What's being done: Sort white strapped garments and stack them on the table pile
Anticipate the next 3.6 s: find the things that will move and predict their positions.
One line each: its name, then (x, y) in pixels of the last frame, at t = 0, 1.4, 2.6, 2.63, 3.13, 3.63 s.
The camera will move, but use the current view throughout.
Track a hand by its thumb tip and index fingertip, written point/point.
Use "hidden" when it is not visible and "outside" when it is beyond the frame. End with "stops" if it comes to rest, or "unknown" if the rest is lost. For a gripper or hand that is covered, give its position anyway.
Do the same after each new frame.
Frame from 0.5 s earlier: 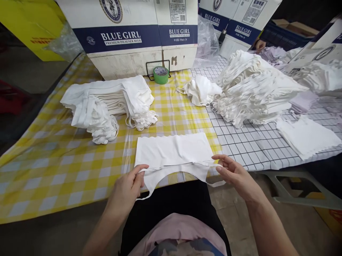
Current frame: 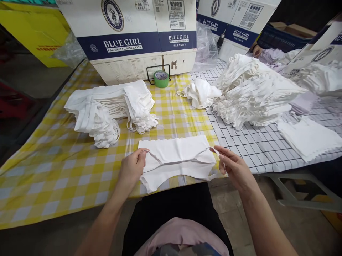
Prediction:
white strapped garment: (176, 158) (175, 159) (122, 120) (115, 116) (98, 93) (105, 97)
left hand: (146, 152)/(150, 153) (135, 161)/(135, 157) unknown
right hand: (221, 155)/(215, 148) (225, 164)/(218, 163) (169, 91)/(168, 102) (166, 87)/(165, 98) (127, 72)/(132, 78) (134, 82)/(136, 83)

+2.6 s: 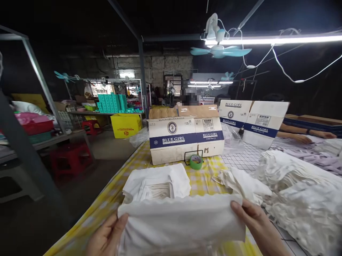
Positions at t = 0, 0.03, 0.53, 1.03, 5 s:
white strapped garment: (182, 224) (179, 221) (157, 178) (158, 178) (156, 171)
right hand: (232, 204)/(228, 210) (228, 198)/(224, 204) (180, 161)/(183, 165) (181, 165)/(181, 166) outside

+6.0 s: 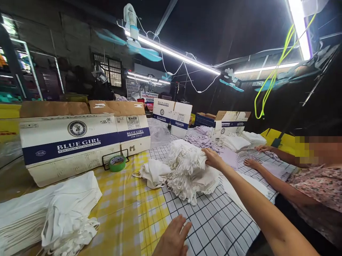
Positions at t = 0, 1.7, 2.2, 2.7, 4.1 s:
stack of white strapped garments: (189, 162) (174, 163) outside outside outside
white strapped garment: hidden hidden (93, 253) outside outside
right hand: (208, 160)/(201, 151) (209, 133)/(193, 117) (160, 251)/(143, 252) outside outside

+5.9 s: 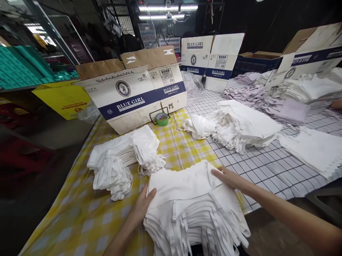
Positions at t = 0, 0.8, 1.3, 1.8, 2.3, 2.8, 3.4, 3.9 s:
stack of white strapped garments: (192, 206) (192, 210) (192, 199) (195, 202) (197, 207) stops
white strapped garment: (183, 183) (186, 187) (182, 181) (186, 181) (187, 181) stops
left hand: (155, 188)/(153, 181) (159, 203)/(163, 203) (161, 201)/(166, 197) (158, 193)/(150, 183) (188, 203)/(187, 194) (179, 201)/(182, 198) (177, 205)/(179, 201) (173, 182)/(174, 186)
right hand: (214, 170)/(216, 172) (219, 187)/(214, 186) (215, 174)/(211, 171) (220, 169)/(220, 157) (217, 177)/(212, 179) (221, 179)/(213, 177) (218, 183)/(212, 185) (210, 169)/(208, 173)

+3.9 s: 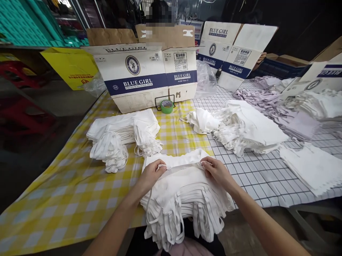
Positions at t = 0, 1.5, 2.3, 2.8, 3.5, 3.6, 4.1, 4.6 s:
left hand: (166, 167)/(166, 170) (168, 170)/(168, 173) (167, 211)/(169, 191) (161, 210)/(163, 199) (162, 223)/(158, 223) (163, 221)/(158, 221) (159, 218)/(152, 235) (153, 208)/(160, 215)
right hand: (204, 162)/(201, 166) (204, 163)/(203, 165) (210, 186)/(208, 180) (215, 192)/(215, 189) (220, 183)/(220, 187) (222, 183)/(220, 183) (234, 183)/(231, 182) (243, 184)/(237, 180)

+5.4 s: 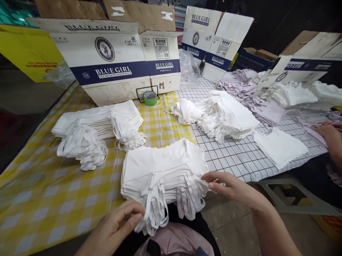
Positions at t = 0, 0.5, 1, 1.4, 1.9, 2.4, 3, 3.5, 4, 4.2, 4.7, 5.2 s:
white strapped garment: (163, 162) (162, 162) (162, 160) (161, 160) (160, 151) (162, 157) (129, 137) (51, 130) (92, 119) (96, 118) (93, 115) (93, 115)
left hand: (138, 210)/(140, 214) (130, 153)/(129, 153) (130, 151)/(131, 150) (130, 151)/(130, 152) (125, 146)/(123, 148) (134, 153)/(135, 145) (78, 153)/(88, 143) outside (52, 123)/(60, 116) (54, 123)/(62, 115) (76, 122)/(77, 117) (143, 177)/(138, 181)
right hand: (211, 178)/(205, 176) (183, 139)/(183, 140) (185, 136)/(186, 139) (184, 140)/(187, 142) (189, 128)/(193, 131) (185, 137)/(190, 140) (173, 108)/(176, 114) (118, 91)/(124, 98) (123, 104)/(124, 108) (125, 104)/(126, 107) (126, 110)/(126, 105) (189, 144)/(189, 147)

